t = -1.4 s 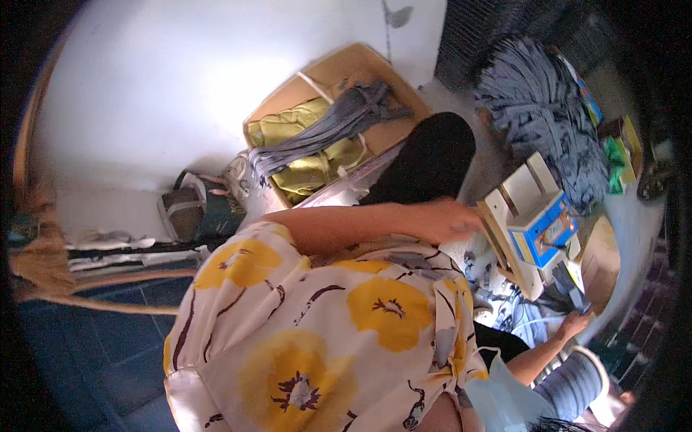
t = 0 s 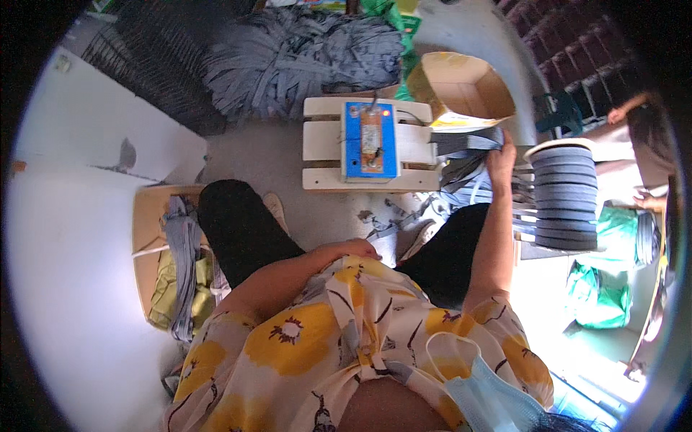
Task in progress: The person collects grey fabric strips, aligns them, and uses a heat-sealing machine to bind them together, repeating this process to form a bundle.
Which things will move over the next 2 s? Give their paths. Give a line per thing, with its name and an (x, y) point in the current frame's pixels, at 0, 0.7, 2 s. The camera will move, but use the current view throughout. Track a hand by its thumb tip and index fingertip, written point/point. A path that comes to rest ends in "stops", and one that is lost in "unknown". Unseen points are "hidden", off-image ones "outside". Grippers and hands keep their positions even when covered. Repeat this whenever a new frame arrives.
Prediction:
bunch of grey fabric strips: (468, 141) (432, 162) (377, 138)
left hand: (377, 256)/(371, 260) (474, 173)/(473, 151) (330, 113)/(361, 109)
right hand: (497, 149)/(495, 128) (466, 157)/(466, 136) (436, 167)/(434, 139)

